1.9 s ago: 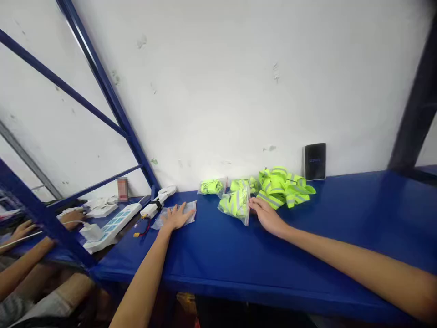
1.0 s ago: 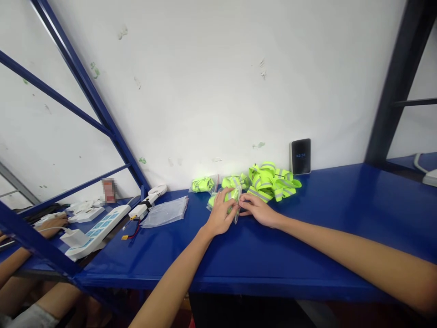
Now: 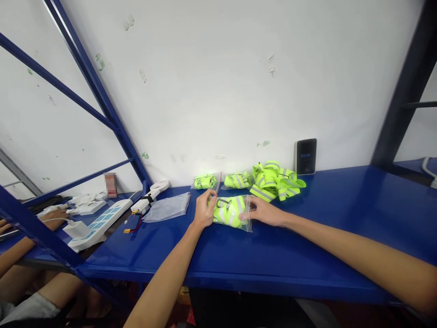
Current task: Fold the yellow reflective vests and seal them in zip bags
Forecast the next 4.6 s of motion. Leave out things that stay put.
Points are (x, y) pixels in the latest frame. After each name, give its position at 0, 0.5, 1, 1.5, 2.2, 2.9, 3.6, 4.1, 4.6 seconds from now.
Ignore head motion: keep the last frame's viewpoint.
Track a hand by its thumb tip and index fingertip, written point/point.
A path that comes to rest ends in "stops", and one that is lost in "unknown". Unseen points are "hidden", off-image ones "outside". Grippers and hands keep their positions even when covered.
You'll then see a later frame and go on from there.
yellow reflective vest: (230, 210) (232, 207) (236, 178) (271, 158) (271, 183) stops
clear zip bag: (234, 212) (236, 208) (213, 186) (162, 200) (166, 204) (169, 208) (165, 208) stops
yellow reflective vest: (205, 181) (205, 181) (205, 181) (205, 181) (205, 181) (205, 181) (206, 185) (224, 196) (218, 193)
clear zip bag: (206, 181) (206, 181) (206, 181) (206, 181) (206, 181) (206, 181) (207, 185) (227, 198) (221, 193)
left hand: (216, 195)/(218, 198) (224, 204)/(222, 196) (199, 184)/(198, 178) (147, 191)/(150, 195) (164, 198)/(160, 193) (179, 210)/(175, 204) (204, 188)/(205, 185) (236, 200)/(236, 200) (225, 196)/(227, 200)
right hand: (239, 216)/(236, 210) (241, 211)/(237, 205) (256, 176)/(252, 170) (275, 134)/(279, 129) (254, 158)/(256, 143) (228, 189)/(224, 179) (215, 189)/(213, 190) (242, 196)/(241, 196) (238, 197)/(230, 196)

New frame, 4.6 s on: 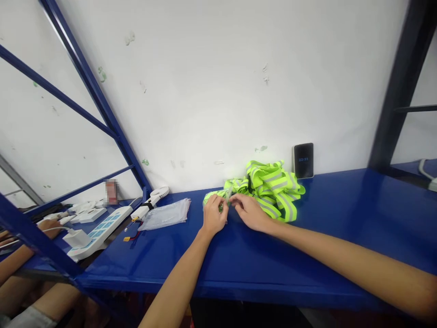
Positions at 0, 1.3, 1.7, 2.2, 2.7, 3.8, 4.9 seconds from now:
yellow reflective vest: (236, 185) (222, 198) (223, 198) (227, 201) (226, 205) (224, 216) (245, 221)
clear zip bag: (236, 184) (224, 198) (226, 198) (229, 204) (227, 209) (224, 218) (198, 209)
yellow reflective vest: (217, 200) (217, 187) stops
clear zip bag: (220, 200) (219, 186) stops
left hand: (225, 202)/(226, 207) (230, 207)/(231, 210) (231, 207)/(233, 211) (219, 198)/(220, 206) (212, 198)/(211, 191) (207, 197)/(210, 200) (180, 194)/(183, 200)
right hand: (237, 203)/(229, 203) (228, 207)/(233, 213) (233, 204)/(234, 212) (234, 202)/(235, 210) (237, 214)/(227, 203) (229, 231)/(228, 207) (262, 234)/(251, 205)

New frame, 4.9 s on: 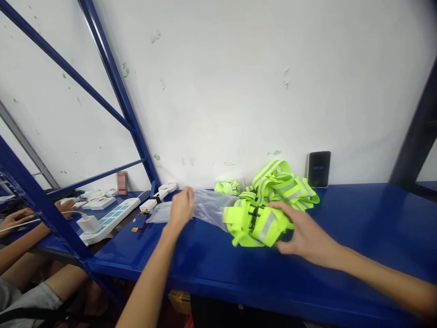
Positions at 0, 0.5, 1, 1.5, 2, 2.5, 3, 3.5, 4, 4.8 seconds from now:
yellow reflective vest: (256, 224) (271, 181) hidden hidden hidden hidden hidden hidden hidden hidden
clear zip bag: (208, 207) (172, 208) stops
yellow reflective vest: (227, 188) (227, 188) (223, 187) (225, 185) (230, 209) (234, 209) (226, 209) (223, 212) (235, 217) (237, 224)
clear zip bag: (229, 187) (229, 187) (223, 187) (227, 185) (232, 208) (237, 209) (228, 210) (225, 212) (238, 221) (239, 225)
left hand: (191, 190)/(194, 196) (156, 197)/(152, 204) (204, 189)/(207, 186) (233, 194)/(235, 184) (232, 219)/(233, 205) (239, 215)/(237, 213) (245, 215)/(242, 218) (241, 215)/(244, 218) (222, 201)/(224, 197) (227, 203)/(228, 202)
right hand: (276, 239)/(265, 208) (272, 166)/(279, 147) (231, 193)/(227, 190) (243, 187)/(241, 182) (239, 204)/(241, 211) (245, 210)/(246, 214) (245, 209)/(246, 216) (243, 213)/(245, 219) (247, 220)/(249, 218) (245, 236)/(236, 212)

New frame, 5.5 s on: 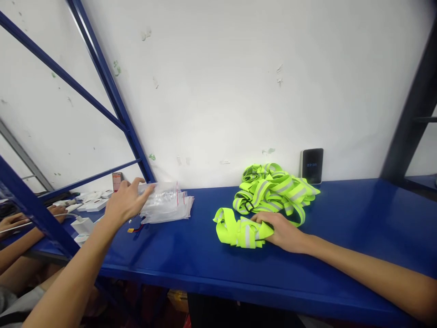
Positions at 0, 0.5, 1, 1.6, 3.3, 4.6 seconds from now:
yellow reflective vest: (240, 231) (231, 231) (232, 235) (241, 243) (244, 236) (250, 237)
clear zip bag: (161, 198) (172, 210) (167, 208) stops
left hand: (155, 186)/(146, 183) (177, 212)/(166, 205) (191, 201)/(193, 195) (233, 231)/(238, 216) (230, 196)/(227, 183) (236, 199)/(240, 193)
right hand: (259, 233)/(259, 231) (251, 233)/(239, 217) (252, 238)/(242, 205) (246, 238)/(238, 216) (249, 196)/(249, 189) (254, 200)/(251, 191)

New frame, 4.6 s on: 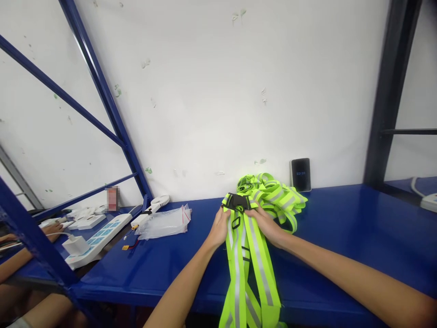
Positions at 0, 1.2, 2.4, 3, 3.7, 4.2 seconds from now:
yellow reflective vest: (246, 248) (240, 240) (241, 247) (243, 246) (244, 253) (243, 253)
left hand: (231, 210)/(234, 204) (218, 199)/(222, 195) (217, 201)/(224, 203) (232, 204)/(233, 202) (235, 210)/(236, 203) (232, 212)/(233, 209)
right hand: (247, 210)/(245, 201) (247, 202)/(244, 183) unknown

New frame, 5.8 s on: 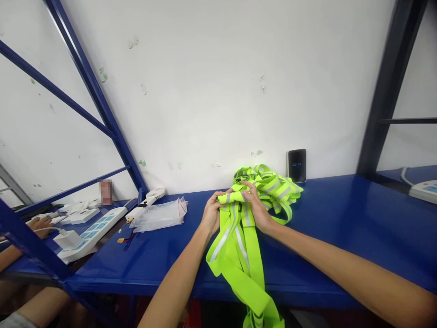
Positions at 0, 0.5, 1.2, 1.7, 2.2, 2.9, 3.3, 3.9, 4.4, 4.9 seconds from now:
yellow reflective vest: (236, 237) (234, 235) (234, 231) (240, 221) (241, 219) (233, 216) (237, 205) (238, 199) stops
left hand: (228, 204)/(224, 196) (224, 197)/(226, 189) (217, 191)/(227, 198) (234, 201)/(231, 189) (239, 205)/(243, 205) (237, 211)/(231, 188) (240, 212)/(235, 191) (239, 213)/(238, 199) (235, 201)/(237, 200) (237, 203)/(239, 197)
right hand: (245, 193)/(241, 184) (245, 191)/(237, 190) (243, 206)/(242, 196) (245, 203)/(240, 177) (244, 200)/(234, 184) (235, 218)/(232, 188) (238, 208)/(238, 182) (240, 202)/(241, 179) (241, 197)/(245, 176) (245, 198)/(243, 181)

